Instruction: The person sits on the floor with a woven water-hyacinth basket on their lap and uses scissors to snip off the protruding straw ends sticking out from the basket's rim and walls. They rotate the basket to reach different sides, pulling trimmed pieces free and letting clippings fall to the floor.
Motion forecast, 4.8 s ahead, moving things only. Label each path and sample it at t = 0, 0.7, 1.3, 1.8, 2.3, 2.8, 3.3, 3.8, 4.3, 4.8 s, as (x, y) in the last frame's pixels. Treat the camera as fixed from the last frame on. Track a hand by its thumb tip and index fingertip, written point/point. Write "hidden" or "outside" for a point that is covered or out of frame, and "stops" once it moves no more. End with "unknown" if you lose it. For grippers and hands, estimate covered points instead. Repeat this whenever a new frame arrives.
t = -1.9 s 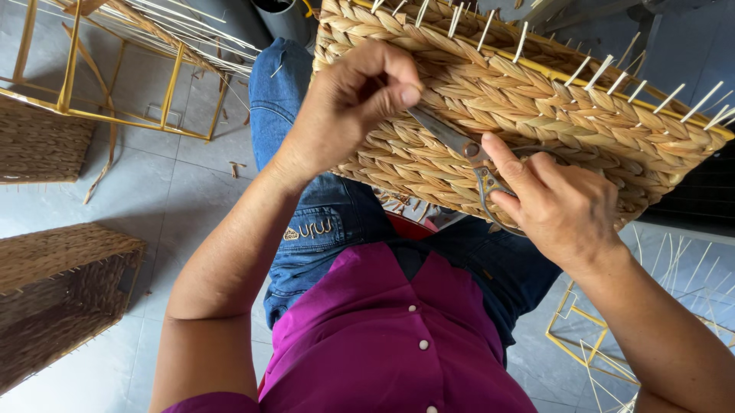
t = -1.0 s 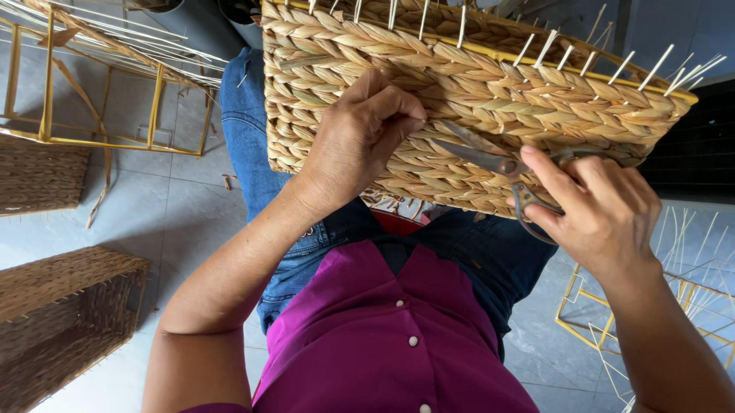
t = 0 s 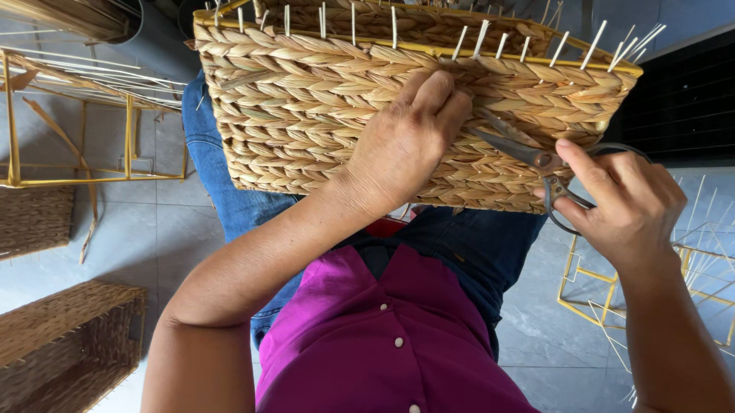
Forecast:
woven water-hyacinth basket with yellow rim: (408, 103) (429, 83) (441, 110) (446, 119) (440, 114) (439, 87) (423, 38) (418, 44) (415, 42) (408, 41)
large metal scissors: (543, 161) (625, 134) (614, 202) (587, 209) (570, 202) (713, 151) (694, 70) (692, 84) (680, 64) (704, 60)
left hand: (442, 124)/(458, 99) (480, 196)/(500, 186) (551, 169)/(564, 158) (554, 172)/(557, 165) (550, 171)/(549, 164) (565, 183)/(618, 139) (543, 169)/(590, 110) (547, 168)/(587, 113) (548, 164)/(589, 110) (538, 159)/(581, 109)
right hand: (543, 192)/(562, 144) (596, 158)/(632, 120) (592, 230)/(633, 194) (581, 238)/(605, 199) (563, 231)/(587, 188) (678, 210)/(711, 143) (707, 128)/(699, 64) (718, 130)/(699, 82) (701, 127)/(697, 63) (708, 127)/(699, 61)

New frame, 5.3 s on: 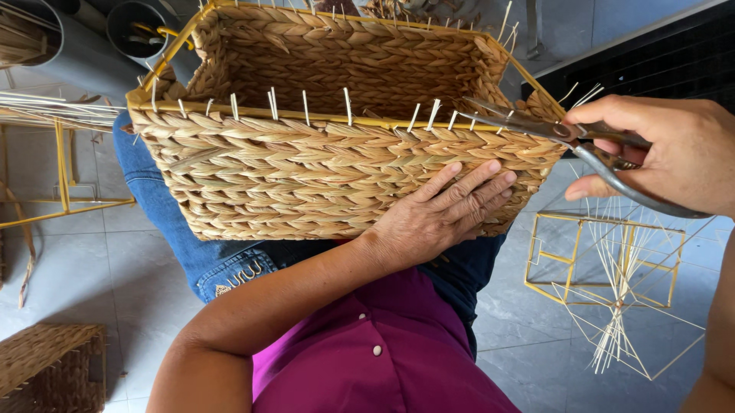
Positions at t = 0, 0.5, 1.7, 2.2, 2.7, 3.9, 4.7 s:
woven water-hyacinth basket with yellow rim: (347, 124) (341, 123) (328, 130) (329, 126) (301, 141) (247, 149) (231, 151)
large metal scissors: (563, 132) (568, 131) (495, 127) (478, 126) (441, 130) (375, 129) (324, 126)
left hand: (478, 228)/(511, 188) (472, 232)/(502, 188) (459, 235)/(489, 195) (455, 230)/(479, 195) (392, 253)/(413, 237) (253, 205)/(244, 172) (243, 205)/(234, 172)
right hand: (567, 192)/(566, 123) (571, 200)/(564, 117) (505, 199)/(501, 117) (489, 180)/(483, 111) (444, 205)/(456, 122) (388, 206)/(392, 120) (340, 187)/(343, 125)

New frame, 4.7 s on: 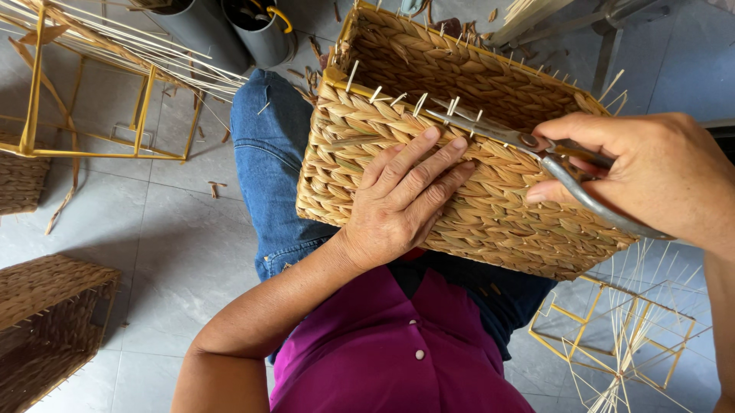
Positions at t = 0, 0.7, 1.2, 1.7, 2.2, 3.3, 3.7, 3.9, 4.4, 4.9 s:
woven water-hyacinth basket with yellow rim: (465, 143) (458, 151) (440, 145) (432, 152) (425, 148) (415, 158) (405, 160) (391, 173) (381, 185) (391, 193)
large metal scissors: (531, 142) (490, 119) (467, 118) (457, 115) (488, 105) (427, 102) (422, 102) (442, 90) (394, 141) (393, 146)
left hand: (444, 192)/(471, 162) (413, 183)/(427, 153) (405, 183)/(417, 149) (401, 183)/(412, 155) (395, 182)/(404, 150) (392, 190)/(401, 160) (385, 195)/(394, 169) (305, 183)/(305, 160) (275, 129)/(261, 122) (290, 128)/(275, 126)
right hand: (532, 198)/(544, 145) (498, 184)/(503, 108) (477, 171)/(480, 112) (468, 184)/(466, 110) (488, 180)/(485, 98) (442, 164)/(433, 99) (431, 149)/(426, 93) (437, 146)/(441, 87) (442, 175)/(407, 121) (447, 193)/(402, 127)

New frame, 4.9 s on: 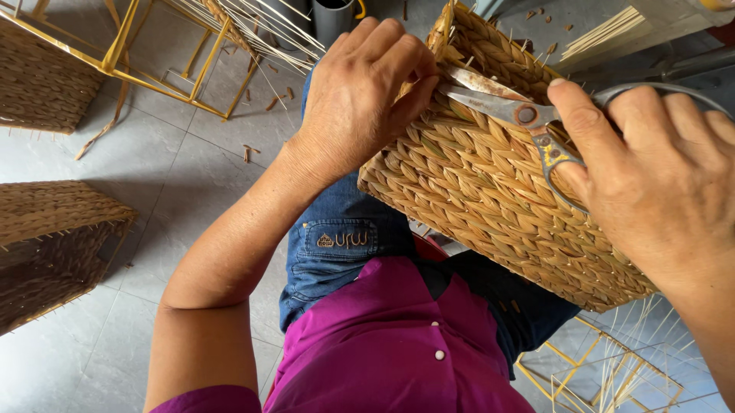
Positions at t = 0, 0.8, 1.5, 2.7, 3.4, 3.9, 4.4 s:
woven water-hyacinth basket with yellow rim: (511, 161) (534, 160) (617, 169) (622, 173) (653, 187) (646, 204) (643, 206)
large metal scissors: (527, 115) (575, 152) (560, 182) (541, 190) (638, 282) (659, 321) (689, 336)
left hand: (425, 78)/(418, 71) (445, 127)/(439, 100) (491, 131)/(490, 121) (521, 107)/(514, 90) (518, 105)/(533, 81) (587, 98)/(531, 98) outside
right hand: (562, 173)/(557, 93) (581, 187)/(610, 127) (584, 226)/(592, 170) (536, 212)/(577, 167) (595, 283)/(676, 260) (611, 320)/(684, 301) (647, 329)/(722, 317)

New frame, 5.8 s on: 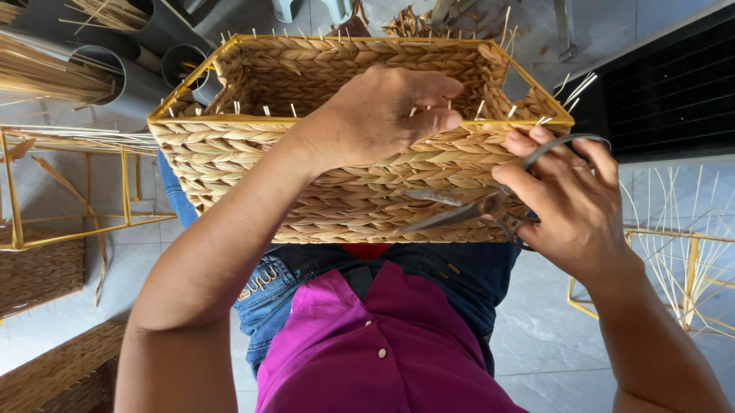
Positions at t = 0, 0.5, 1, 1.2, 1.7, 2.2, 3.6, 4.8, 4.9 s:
woven water-hyacinth basket with yellow rim: (362, 138) (360, 143) (355, 148) (353, 144) (351, 146) (330, 146) (315, 158) (501, 166) (441, 193)
large metal scissors: (488, 206) (483, 192) (601, 210) (599, 204) (566, 162) (535, 149) (526, 150) hidden hidden
left hand: (458, 119)/(457, 89) (460, 96)/(453, 117) (545, 133)/(539, 109) (547, 122)/(553, 97) (398, 143)/(397, 127) (382, 146)/(382, 122) (365, 144)/(354, 133) unknown
right hand: (505, 204)/(504, 173) (472, 209)/(501, 162) (551, 224)/(602, 184) (551, 220)/(598, 181) (560, 224)/(578, 152) (536, 205)/(548, 147) (527, 199)/(529, 151) (577, 239)/(571, 218) (542, 242)/(536, 225)

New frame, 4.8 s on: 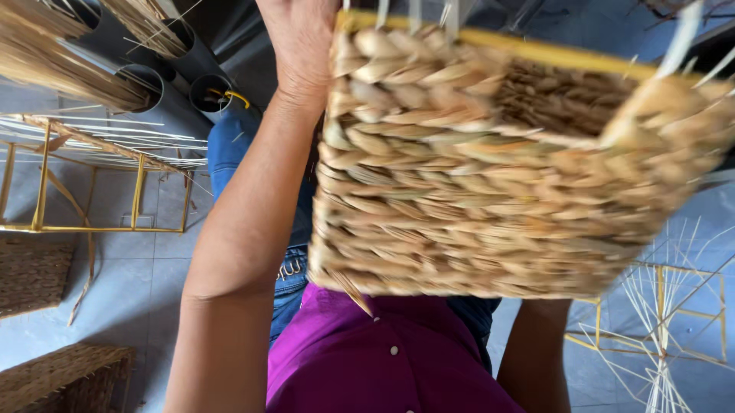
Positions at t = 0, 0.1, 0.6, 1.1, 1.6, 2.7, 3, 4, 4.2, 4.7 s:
woven water-hyacinth basket with yellow rim: (500, 155) (457, 162) (438, 151) (378, 174) (367, 170) (401, 170) (408, 170) (427, 166) (432, 165) (435, 165)
large metal scissors: hidden hidden hidden (585, 258) (367, 255) (444, 252) (443, 250) (445, 259) (455, 265) (579, 253)
right hand: (565, 208)/(558, 195) (536, 217)/(529, 206) (516, 192)/(511, 184) (579, 205)/(581, 190) (401, 278)/(366, 243) (475, 284)/(450, 236) (477, 283)/(451, 237) (474, 292)/(453, 248) (475, 287)/(472, 252) (559, 266)/(594, 240)

